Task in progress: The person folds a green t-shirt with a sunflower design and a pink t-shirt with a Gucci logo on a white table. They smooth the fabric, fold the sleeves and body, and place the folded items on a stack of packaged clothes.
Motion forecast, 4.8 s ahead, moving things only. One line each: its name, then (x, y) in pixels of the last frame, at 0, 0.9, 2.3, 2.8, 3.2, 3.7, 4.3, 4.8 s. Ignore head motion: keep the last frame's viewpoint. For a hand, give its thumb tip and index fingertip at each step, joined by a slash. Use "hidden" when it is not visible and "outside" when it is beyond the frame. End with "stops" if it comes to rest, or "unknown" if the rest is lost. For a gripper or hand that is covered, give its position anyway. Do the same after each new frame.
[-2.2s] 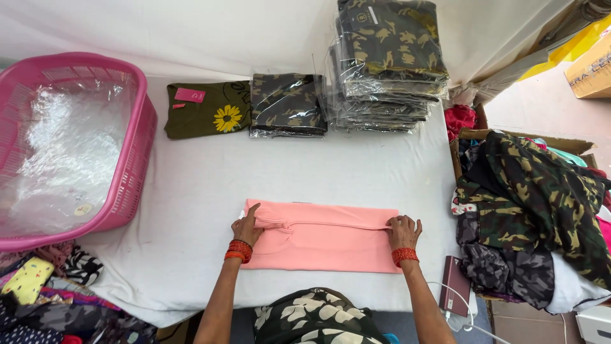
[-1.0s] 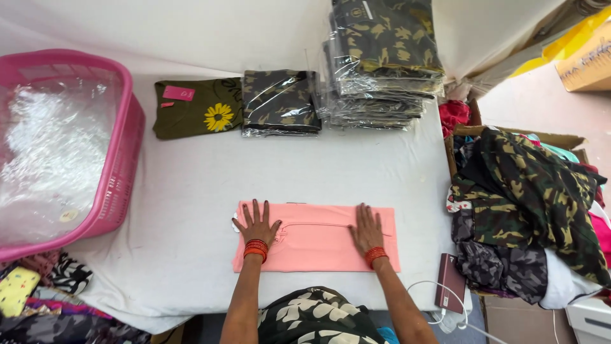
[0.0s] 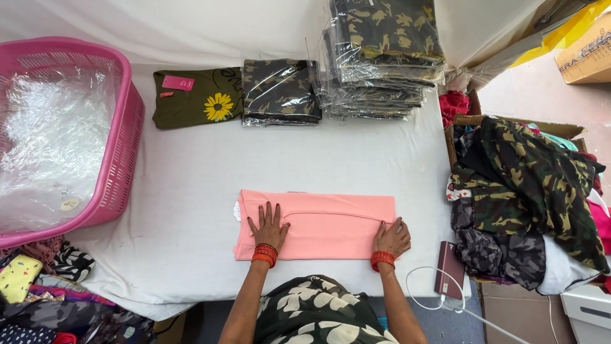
pink Gucci t-shirt: (316, 226) (314, 226) (285, 226) (282, 223) (286, 226) (288, 223) (298, 230) (299, 233)
left hand: (288, 225)/(277, 205) (307, 235)/(293, 215) (210, 316)/(231, 302) (233, 278)/(239, 275) (287, 224)/(282, 203) (277, 220)/(267, 202) (288, 236)/(279, 217) (302, 222)/(292, 200)
right hand: (383, 222)/(401, 217) (381, 215)/(389, 222) (264, 216)/(270, 213) (274, 220)/(276, 214) (302, 262)/(303, 234) (317, 255)/(318, 235) (344, 262)/(332, 243) (303, 224)/(306, 203)

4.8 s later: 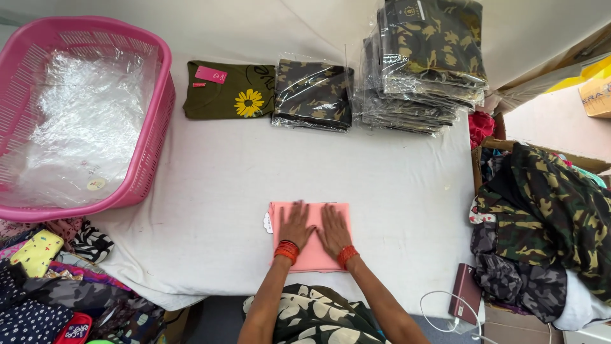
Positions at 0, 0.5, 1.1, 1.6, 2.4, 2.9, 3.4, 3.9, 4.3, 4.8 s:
pink Gucci t-shirt: (311, 236) (309, 236) (306, 233) (305, 232) (314, 230) (315, 224) (317, 223) stops
left hand: (316, 226)/(308, 203) (283, 236)/(269, 217) (281, 261)/(259, 250) (276, 253)/(264, 232) (277, 193)/(288, 197) (272, 254)/(262, 256) (285, 269)/(278, 266) (277, 260)/(275, 253) (280, 265)/(273, 254) (282, 246)/(279, 241)
right hand: (317, 228)/(322, 207) (346, 227)/(358, 210) (341, 269)/(336, 252) (344, 259)/(334, 249) (360, 209)/(354, 209) (349, 253)/(353, 244) (332, 248)/(333, 234) (295, 253)/(295, 247) (299, 249)/(300, 241) (303, 247)/(306, 242)

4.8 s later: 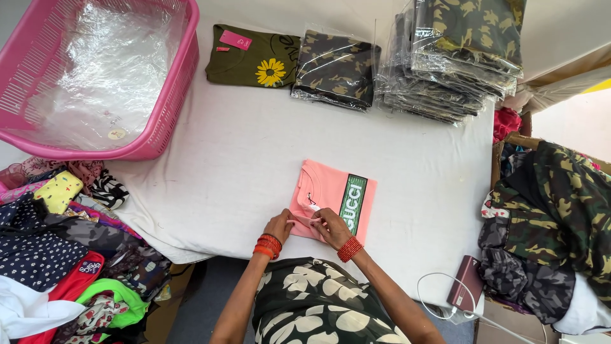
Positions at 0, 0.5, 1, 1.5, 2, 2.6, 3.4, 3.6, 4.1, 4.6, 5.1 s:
left hand: (290, 222)/(288, 217) (294, 217)/(292, 210) (291, 209)/(300, 217) (300, 231)/(290, 208) (295, 229)/(285, 218) (292, 224)/(289, 228) (294, 223)/(287, 223) (292, 231)/(286, 226) (293, 232)/(298, 221) (291, 225)/(294, 222) (287, 230)/(286, 227)
right hand: (312, 224)/(315, 220) (313, 227)/(316, 221) (304, 232)/(304, 224) (339, 239)/(343, 222) (350, 248)/(356, 233) (349, 249)/(355, 235) (351, 249)/(354, 240) (346, 249)/(353, 237) (330, 243)/(332, 237) (332, 243)/(334, 239) (337, 244)/(328, 235)

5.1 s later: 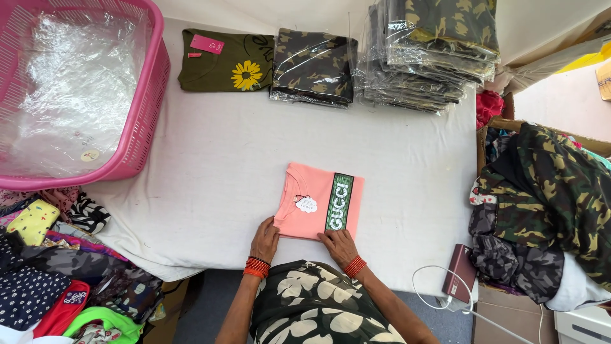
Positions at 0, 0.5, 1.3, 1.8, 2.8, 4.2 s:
left hand: (277, 232)/(275, 229) (283, 222)/(289, 221) (288, 211)/(296, 206) (288, 213)/(296, 207) (285, 215)/(282, 204) (284, 198)/(286, 195)
right hand: (328, 241)/(318, 233) (315, 234)/(312, 227) (317, 229)/(317, 220) (314, 230)/(316, 219) (302, 227)/(295, 218) (295, 239)/(281, 232)

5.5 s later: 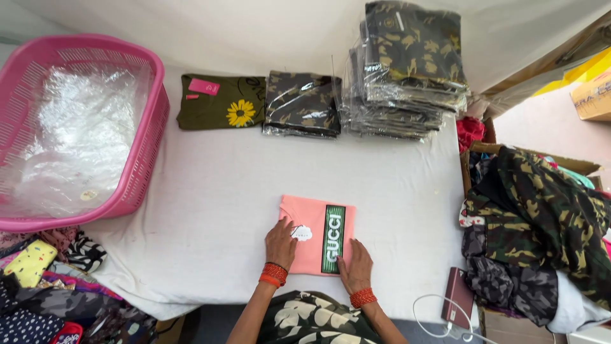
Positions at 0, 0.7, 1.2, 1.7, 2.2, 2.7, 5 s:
pink Gucci t-shirt: (315, 235) (312, 250) (318, 238) (318, 242) (320, 247) (298, 219) (226, 96)
loose green camouflage garment: (537, 212) (537, 212) (537, 212) (537, 212) (537, 212) hidden (530, 232)
left hand: (294, 239)/(289, 222) (304, 222)/(300, 203) (276, 249)/(266, 240) (285, 256)/(263, 246) (290, 259)/(272, 252) (278, 216)/(279, 209) (283, 271)/(277, 254)
right hand: (340, 257)/(356, 241) (327, 234)/(342, 215) (345, 254)/(358, 237) (339, 253)/(356, 235) (334, 248)/(346, 241) (321, 229)/(326, 214) (504, 213)/(529, 208)

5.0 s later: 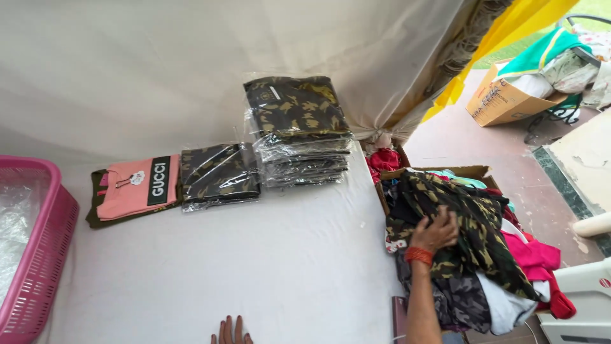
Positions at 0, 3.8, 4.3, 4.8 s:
loose green camouflage garment: (453, 227) (259, 280) (265, 278) (276, 265)
magenta and black clothing: (533, 260) (488, 206) (478, 210) (457, 217)
left hand: (246, 343)/(236, 325) outside/(214, 337) (200, 332)/(193, 325) (202, 299)/(200, 285)
right hand: (426, 217)/(441, 207) (520, 226)/(518, 226) (484, 237)/(500, 235) (271, 270)/(264, 256)

